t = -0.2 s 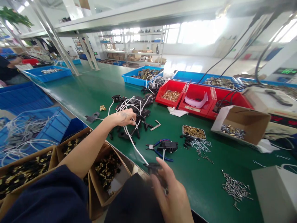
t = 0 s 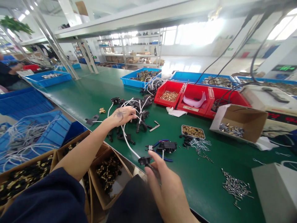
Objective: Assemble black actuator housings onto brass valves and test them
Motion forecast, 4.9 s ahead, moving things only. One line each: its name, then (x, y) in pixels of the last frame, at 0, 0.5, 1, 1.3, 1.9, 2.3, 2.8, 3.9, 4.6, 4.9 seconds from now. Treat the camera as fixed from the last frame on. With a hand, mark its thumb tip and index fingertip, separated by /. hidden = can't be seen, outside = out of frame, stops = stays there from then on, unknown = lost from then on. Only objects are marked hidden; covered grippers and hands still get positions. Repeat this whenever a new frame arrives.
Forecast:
black housing cover with white cable: (146, 161) (161, 165) (149, 173) (155, 170) (155, 170) outside (214, 208) (222, 205) (233, 213) (222, 207)
black actuator housing with metal shaft: hidden hidden hidden (132, 119) (152, 138) (197, 164) (207, 169) (217, 190) (216, 200) (213, 199)
left hand: (136, 115)/(133, 117) (127, 126)/(120, 126) (136, 127)/(127, 132) (140, 121)/(134, 118) (157, 136)/(155, 138) (209, 171)/(195, 162) (205, 172)/(200, 172) (218, 189)/(214, 178) (223, 194)/(221, 178) (232, 209)/(224, 188)
right hand: (151, 168)/(147, 154) (166, 171)/(166, 159) (154, 182)/(152, 167) (163, 180)/(168, 162) unknown

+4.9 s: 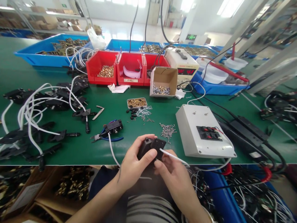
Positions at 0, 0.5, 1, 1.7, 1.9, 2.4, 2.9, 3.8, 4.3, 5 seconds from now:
black housing cover with white cable: (158, 149) (159, 157) (165, 159) (171, 164) (180, 169) (179, 168) (176, 167) (177, 166) (177, 165) (177, 163)
black actuator housing with metal shaft: (147, 149) (147, 154) (158, 161) (168, 166) (180, 174) (180, 173) (177, 171) (178, 170) (178, 169) (178, 168)
small silver screw: hidden hidden hidden hidden hidden (169, 142) (175, 156) hidden hidden hidden
small silver screw: hidden hidden hidden hidden hidden hidden hidden (164, 133) (179, 155) hidden
left hand: (156, 149)/(153, 137) (157, 153)/(153, 145) (161, 145)/(161, 148) (169, 154)/(169, 150) (168, 143)/(169, 145) (165, 141)/(167, 143) (173, 152)/(176, 156) (163, 137)/(164, 140) (178, 156)/(179, 158) (159, 132)/(163, 133)
right hand: (154, 157)/(154, 155) (166, 212)/(163, 202) (167, 160)/(164, 149) (173, 168)/(170, 151) (181, 168)/(177, 159) (180, 169)/(179, 158) (178, 168)/(176, 156) (178, 167)/(178, 157) (176, 168)/(177, 156) (178, 165)/(176, 155)

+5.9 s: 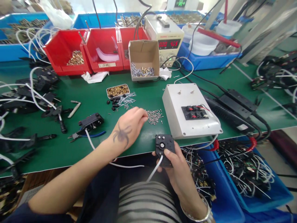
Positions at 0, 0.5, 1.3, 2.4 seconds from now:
black actuator housing with metal shaft: (164, 152) (165, 153) (161, 158) (163, 154)
small silver screw: hidden (149, 113) (159, 154) hidden
left hand: (147, 118)/(147, 120) (143, 114)/(146, 118) (158, 149)/(159, 153) (138, 111)/(137, 110)

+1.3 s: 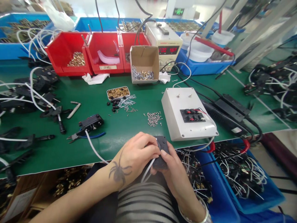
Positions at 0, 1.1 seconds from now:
left hand: (158, 150)/(159, 153) (139, 112)/(137, 111)

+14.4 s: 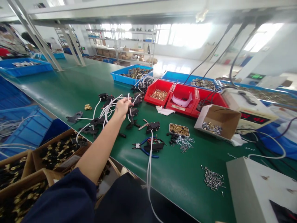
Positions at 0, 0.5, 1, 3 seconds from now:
black actuator housing with metal shaft: (130, 102) (130, 63) outside (182, 170)
left hand: (132, 98)/(132, 98) (113, 42)/(134, 33) outside (182, 180)/(176, 178)

